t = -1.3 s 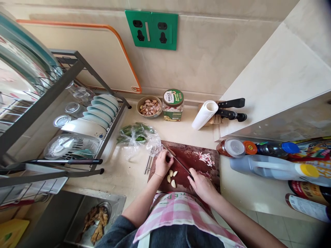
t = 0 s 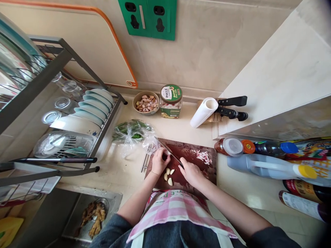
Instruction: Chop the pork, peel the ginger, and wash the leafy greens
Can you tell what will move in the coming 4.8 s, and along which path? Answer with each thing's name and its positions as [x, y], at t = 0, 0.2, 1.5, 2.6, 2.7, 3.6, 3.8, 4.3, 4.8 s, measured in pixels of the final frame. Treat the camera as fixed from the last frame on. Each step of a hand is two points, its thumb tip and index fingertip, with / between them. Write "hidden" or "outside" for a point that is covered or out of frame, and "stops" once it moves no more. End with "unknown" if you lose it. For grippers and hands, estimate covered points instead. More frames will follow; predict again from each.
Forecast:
steel cleaver with black handle: [173, 155] [174, 153] [173, 158] [174, 154] [170, 152] [170, 151] [175, 145] [173, 158] [171, 158]
chunk of fatty pork: [166, 154] [169, 152] [167, 152] [167, 153] [167, 153] [167, 151] [169, 149] stops
right hand: [181, 167]/[182, 166] [180, 164]/[181, 163] [185, 172]/[185, 171] [182, 168]/[181, 166] [179, 165]/[179, 163] [175, 160]/[175, 158] [178, 159]/[179, 158] [179, 175]/[180, 173] [178, 174]/[178, 173]

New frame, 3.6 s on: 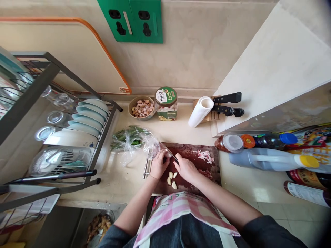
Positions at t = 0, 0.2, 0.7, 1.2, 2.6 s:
steel cleaver with black handle: [171, 154] [175, 147] [175, 161] [173, 161] [181, 158]
right hand: [176, 162]/[177, 161] [180, 161]/[180, 160] [182, 177]/[183, 176] [181, 177]/[181, 175] [190, 171]/[190, 170]

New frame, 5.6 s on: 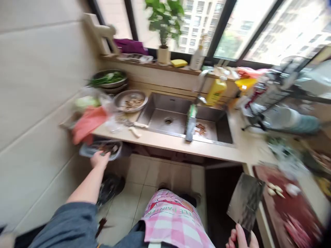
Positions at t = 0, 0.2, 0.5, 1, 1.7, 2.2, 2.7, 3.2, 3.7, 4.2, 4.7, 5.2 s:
steel cleaver with black handle: hidden [269, 237] outside outside outside outside outside outside outside outside outside [318, 232]
chunk of fatty pork: [293, 189] [293, 189] [293, 189] [293, 189] [303, 200] [311, 212] [310, 212] [320, 220] [323, 223] [322, 224] [322, 223] [316, 218]

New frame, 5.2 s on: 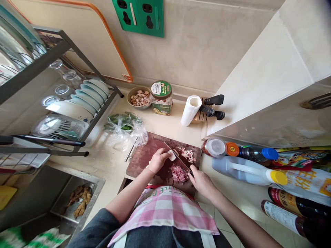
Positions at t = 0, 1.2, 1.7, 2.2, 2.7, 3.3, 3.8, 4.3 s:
steel cleaver with black handle: [180, 161] [199, 175] [194, 170] [193, 168] [189, 163] [182, 154] [191, 164] [191, 169]
left hand: [169, 155]/[173, 156] [175, 153]/[176, 154] [176, 154]/[177, 153] [176, 155]/[179, 155] [176, 155]/[177, 155] [176, 156]/[177, 157] [177, 155]/[177, 157] [174, 149]/[174, 149]
right hand: [189, 173]/[189, 172] [208, 200]/[207, 194] [202, 189]/[201, 185] [202, 186]/[203, 186] [196, 175]/[195, 175] [188, 168]/[188, 165] [199, 180]/[198, 178] [207, 189]/[203, 181]

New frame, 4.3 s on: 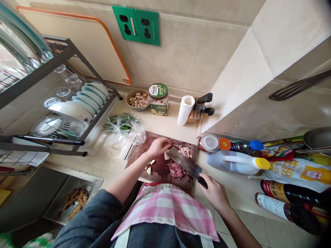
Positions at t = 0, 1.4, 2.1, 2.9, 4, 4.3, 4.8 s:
steel cleaver with black handle: [187, 165] [185, 183] [172, 171] [178, 180] [189, 192] [194, 175] [192, 178]
left hand: [170, 145]/[171, 145] [167, 171]/[167, 169] [166, 170]/[168, 171] [166, 170]/[167, 171] [171, 161]/[175, 159] [165, 159]/[171, 152] [167, 154]/[169, 147]
right hand: [203, 182]/[199, 175] [197, 207]/[196, 200] [180, 191]/[181, 190] [184, 196]/[184, 194] [213, 214]/[204, 204] [205, 197]/[204, 193] [204, 197]/[203, 193]

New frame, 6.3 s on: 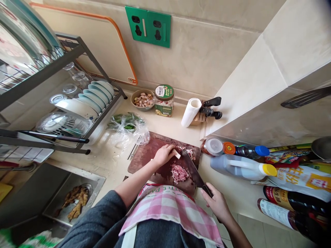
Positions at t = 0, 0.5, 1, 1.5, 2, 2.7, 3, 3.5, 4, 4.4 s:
steel cleaver with black handle: [193, 171] [194, 167] [193, 163] [181, 152] [183, 153] [177, 147] [174, 146] [177, 155] [194, 163] [192, 164]
chunk of fatty pork: [176, 154] [178, 154] [178, 155] [176, 155] [177, 156] [176, 157] [175, 157] [169, 155] [178, 152] [178, 151]
left hand: [175, 152]/[176, 149] [177, 154]/[179, 156] [176, 153]/[179, 156] [175, 152]/[178, 155] [176, 157]/[177, 155] [176, 156]/[177, 156] [174, 155]/[175, 157] [160, 143]/[161, 142] [178, 157]/[177, 157] [181, 154]/[178, 152]
right hand: [202, 190]/[202, 187] [203, 186]/[203, 185] [206, 178]/[206, 180] [190, 165]/[188, 163] [191, 166]/[189, 165] [185, 161]/[183, 158] [182, 160]/[182, 158] [187, 169]/[185, 164] [202, 182]/[202, 183] [198, 180]/[198, 179]

